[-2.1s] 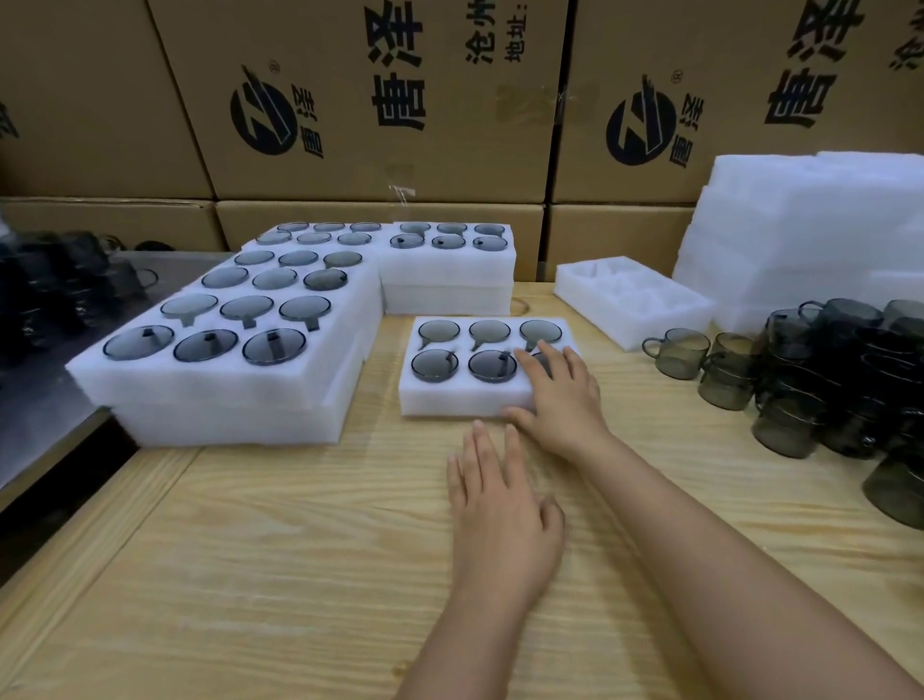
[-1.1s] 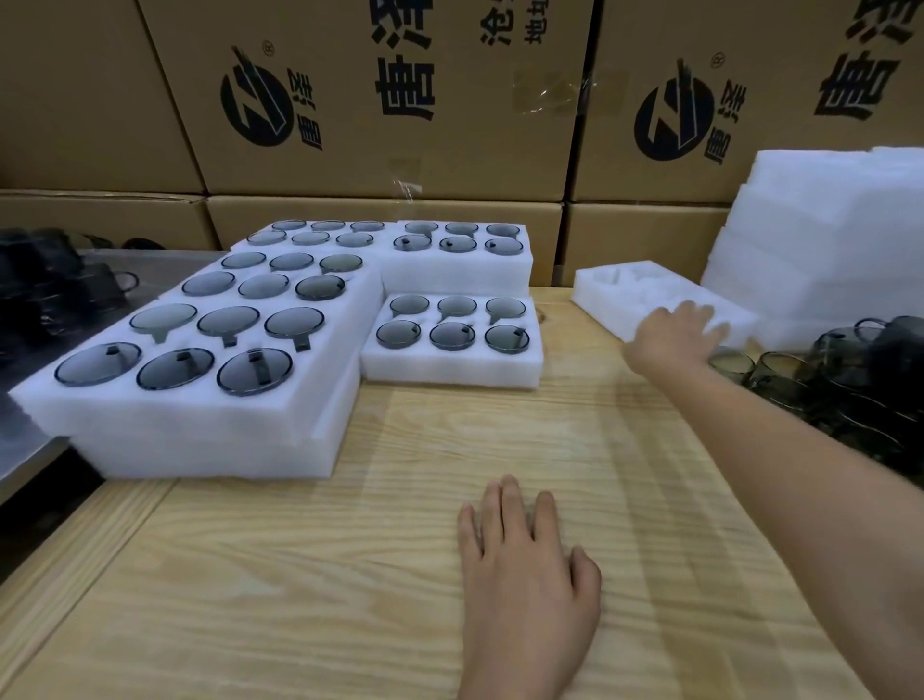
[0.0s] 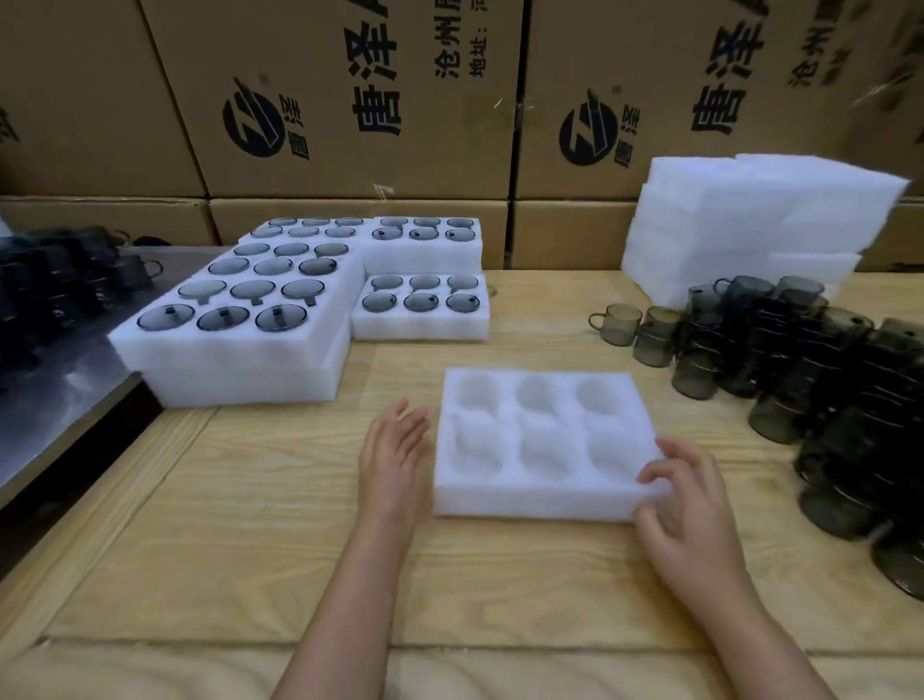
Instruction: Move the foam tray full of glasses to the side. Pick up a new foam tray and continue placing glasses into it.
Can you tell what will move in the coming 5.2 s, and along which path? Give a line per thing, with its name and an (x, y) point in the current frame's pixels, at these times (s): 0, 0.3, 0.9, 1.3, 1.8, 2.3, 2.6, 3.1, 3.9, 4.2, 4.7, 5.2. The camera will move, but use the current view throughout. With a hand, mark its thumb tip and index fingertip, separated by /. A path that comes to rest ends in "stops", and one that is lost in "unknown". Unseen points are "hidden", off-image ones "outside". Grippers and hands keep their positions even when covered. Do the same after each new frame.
white six-slot foam tray: (546, 440) (554, 462) (560, 467) (569, 476) (569, 475) (565, 479) (565, 479) (565, 479) (569, 472) (567, 473) (544, 447) (545, 450)
smoky gray glass mug: (840, 499) (840, 499) (850, 502) (795, 483) (765, 462) (711, 393) (559, 359) (500, 386) hidden hidden (478, 403) (478, 403)
smoky gray glass mug: (697, 374) (697, 374) (697, 374) (697, 374) (697, 374) (697, 374) (697, 374) (697, 374) (697, 374) (697, 374) (695, 370) (679, 413)
left hand: (400, 413)/(412, 400) (461, 441)/(442, 401) (461, 449)/(455, 410) (467, 450)/(467, 414) (463, 450)/(457, 410) (448, 416)/(450, 388) (542, 390)/(532, 334) (497, 420)/(478, 379) (479, 416)/(464, 367) (472, 414)/(463, 373) (447, 409)/(437, 368) (451, 407)/(444, 371)
right hand: (640, 492)/(635, 477) (664, 484)/(646, 493) (741, 490)/(801, 469) (746, 487)/(755, 463) (706, 472)/(741, 458) (696, 412)/(704, 398) (557, 379)/(564, 369) (492, 373)/(489, 344) (458, 391)/(458, 374) (455, 395)/(463, 375) (678, 379)/(700, 366) (667, 400)/(686, 400)

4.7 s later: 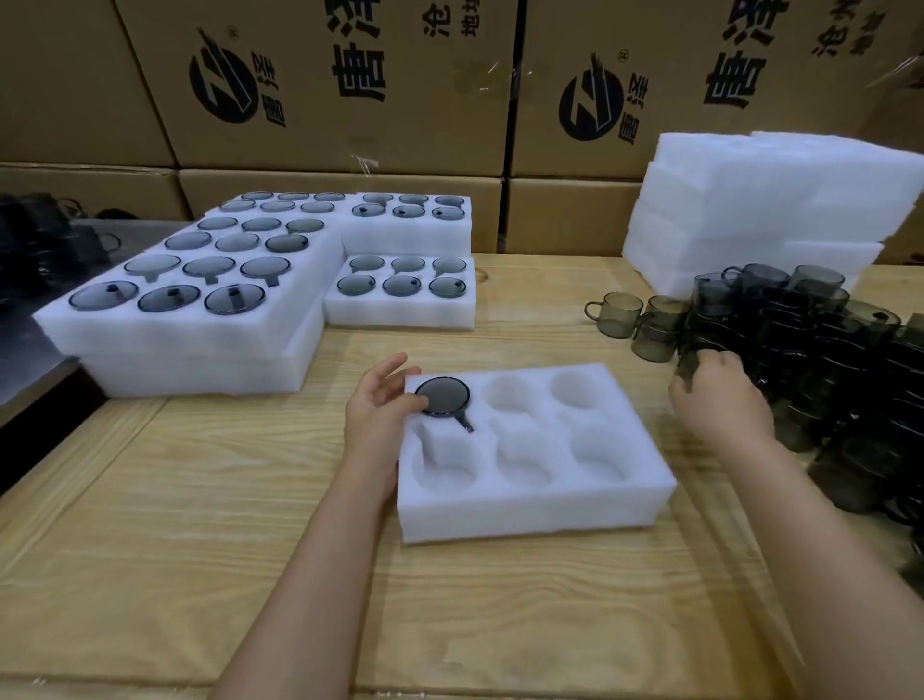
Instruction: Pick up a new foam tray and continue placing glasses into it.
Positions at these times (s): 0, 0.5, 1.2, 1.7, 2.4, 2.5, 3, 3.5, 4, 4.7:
white six-slot foam tray: (527, 450) (528, 454) (532, 467) (541, 467) stops
smoky gray glass mug: (699, 367) (680, 415) (651, 366) (483, 356) (538, 397) (542, 399) (550, 415) (551, 409) stops
left hand: (421, 405)/(410, 359) (425, 402)/(418, 363) (433, 404)/(433, 368) (446, 376)/(449, 331) (532, 337)/(534, 341) (534, 336)/(542, 350) (550, 352)/(557, 332) (519, 385)/(539, 357) (530, 394)/(545, 360) (527, 391)/(546, 366)
right hand: (681, 376)/(705, 363) (667, 400)/(688, 400) (623, 365)/(660, 315) (477, 369)/(462, 294) (512, 402)/(499, 361) (514, 400)/(501, 360) (506, 395)/(473, 370) (488, 415)/(483, 358) (581, 340)/(569, 316) (644, 350)/(650, 358)

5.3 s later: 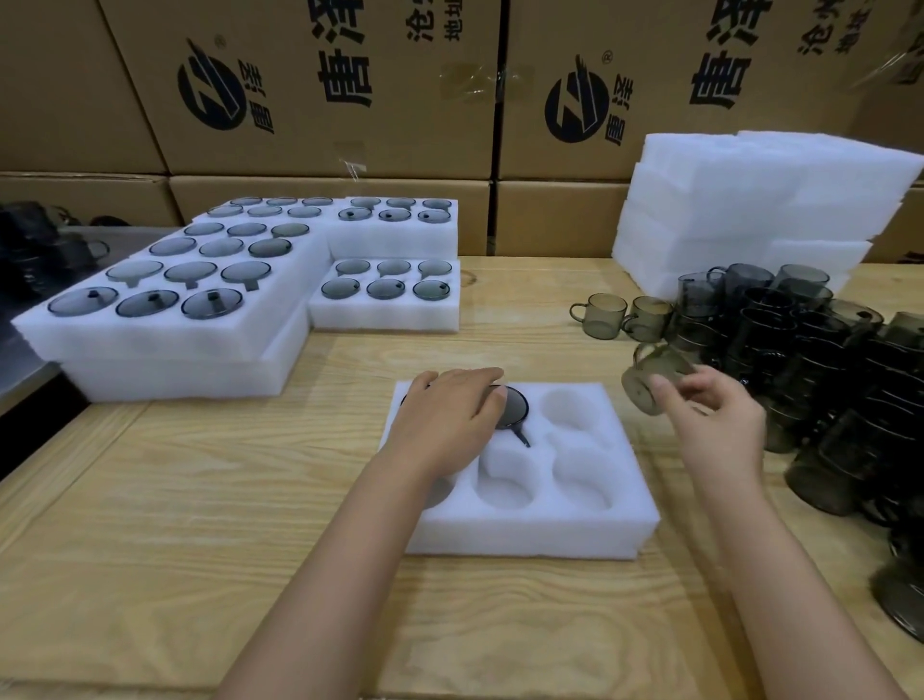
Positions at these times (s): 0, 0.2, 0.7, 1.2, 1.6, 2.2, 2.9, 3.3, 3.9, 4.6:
white six-slot foam tray: (513, 466) (513, 466) (513, 466) (513, 466) (513, 466) (513, 466) (493, 446) (484, 413) stops
smoky gray glass mug: (657, 378) (584, 359) (501, 343) (571, 376) (574, 396) hidden hidden (523, 354) stops
smoky gray glass mug: (603, 316) (603, 316) (603, 316) (603, 316) (603, 316) (603, 316) (603, 316) (601, 312) (599, 353) (632, 414)
left hand: (493, 385)/(504, 364) (529, 393)/(527, 327) (495, 368)/(490, 319) (495, 368)/(513, 339) (516, 395)/(524, 367) (606, 377)/(599, 357) (574, 485)/(567, 472) (561, 444)/(540, 432) (537, 451)/(531, 419) (543, 451)/(533, 427)
right hand: (654, 381)/(668, 392) (591, 361)/(605, 375) (534, 378)/(544, 320) (554, 380)/(578, 328) (547, 401)/(579, 356) (535, 426)/(533, 360) (530, 369)/(531, 372) (599, 328)/(603, 312) (608, 349)/(597, 346) (610, 418)/(621, 387)

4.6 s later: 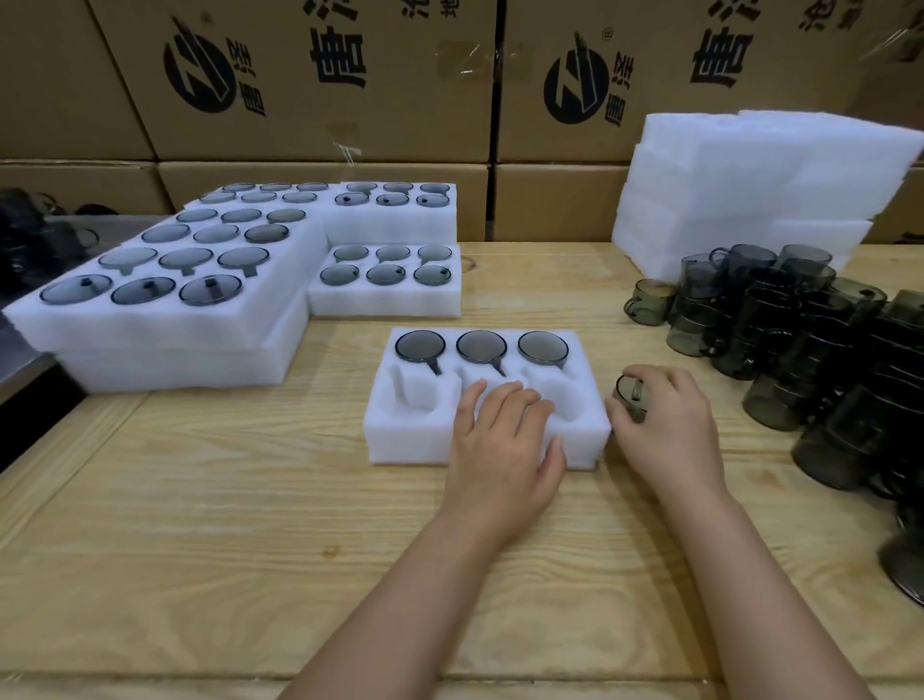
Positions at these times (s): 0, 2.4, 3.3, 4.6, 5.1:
white six-slot foam tray: (485, 395) (477, 384) (477, 384) (476, 370) (458, 372)
smoky gray glass mug: (640, 395) hidden (535, 371) stops
smoky gray glass mug: (651, 302) (651, 302) (641, 298) (614, 408) (591, 382)
left hand: (553, 433)/(541, 410) (563, 411)/(539, 351) (531, 420)/(520, 351) (543, 423)/(537, 373) (584, 435)/(535, 346)
right hand: (617, 400)/(627, 368) (527, 360)/(505, 312) (616, 311)/(611, 304) (603, 401)/(619, 421) (583, 385)/(608, 396)

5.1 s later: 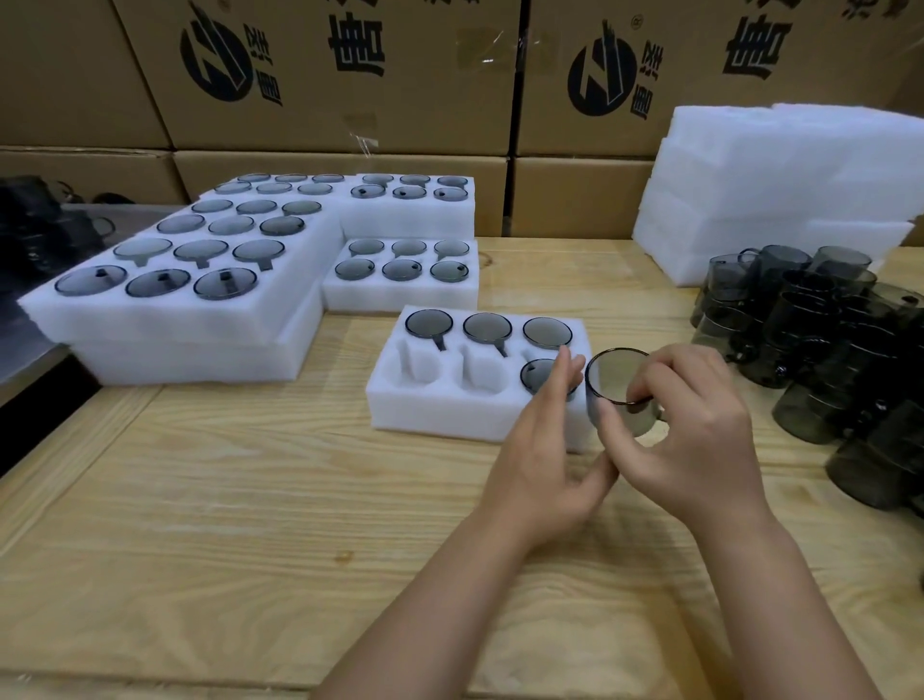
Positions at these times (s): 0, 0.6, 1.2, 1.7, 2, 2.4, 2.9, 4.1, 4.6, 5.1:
white six-slot foam tray: (479, 375) (469, 370) (486, 382) (500, 387) (500, 387) (500, 387) (500, 387) (547, 410) (528, 416) (534, 408)
smoky gray glass mug: (622, 391) (520, 369) (486, 358) (489, 369) hidden hidden hidden (527, 410) stops
smoky gray glass mug: hidden hidden hidden hidden hidden hidden hidden (587, 322) (456, 368) (445, 391)
left hand: (610, 444)/(560, 350) (515, 384)/(485, 354) (401, 387)/(382, 375) (457, 340)/(448, 309) (542, 315)/(534, 299) (513, 342)/(510, 329) (394, 373)/(401, 354) (485, 386)/(463, 338) (464, 392)/(425, 333) (421, 372)/(433, 352)
right hand: (611, 393)/(637, 405) (495, 373)/(515, 336) (498, 372)/(483, 334) (485, 347)/(470, 296) (455, 387)/(467, 342) (454, 389)/(445, 326) (456, 388)/(462, 353) (564, 325)/(561, 331) (438, 374)/(446, 314) (422, 388)/(446, 371)

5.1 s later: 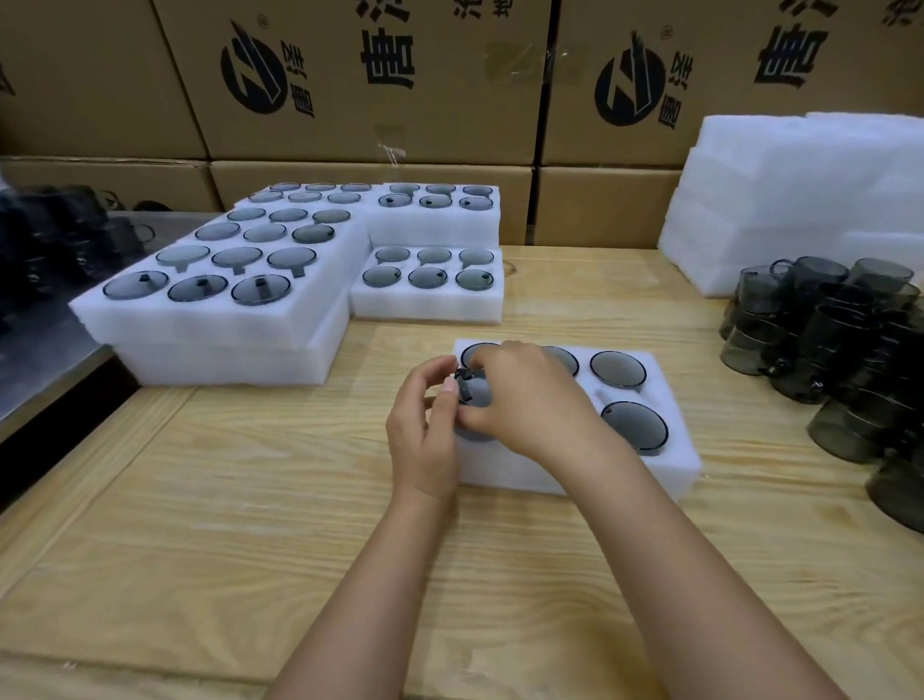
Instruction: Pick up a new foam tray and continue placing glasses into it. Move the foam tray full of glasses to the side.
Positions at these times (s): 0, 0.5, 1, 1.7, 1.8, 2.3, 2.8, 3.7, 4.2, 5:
white six-slot foam tray: (566, 420) (567, 419) (565, 421) (559, 406) (551, 376) (534, 312) (427, 230) (422, 246) stops
white six-slot foam tray: (783, 146) (783, 146) (783, 146) (783, 146) (783, 146) (783, 146) (783, 146) (779, 142) (806, 157) (532, 362)
smoky gray glass mug: (475, 400) (470, 424) (431, 347) (373, 234) stops
left hand: (450, 380)/(461, 360) (432, 371)/(432, 329) (463, 383)/(468, 354) (438, 378)/(465, 399) (445, 372)/(465, 376) (397, 367)/(429, 356) (432, 386)/(457, 386) (453, 390)/(463, 396) (458, 401)/(469, 399) (412, 373)/(426, 357)
right hand: (450, 396)/(474, 380) (422, 369)/(427, 314) (426, 407)/(417, 378) (658, 396)/(625, 409) (658, 385)/(634, 362) (629, 336)/(607, 332) (485, 214)/(483, 218) (684, 150)/(726, 107) (759, 171)/(795, 148) (636, 416)/(654, 416)

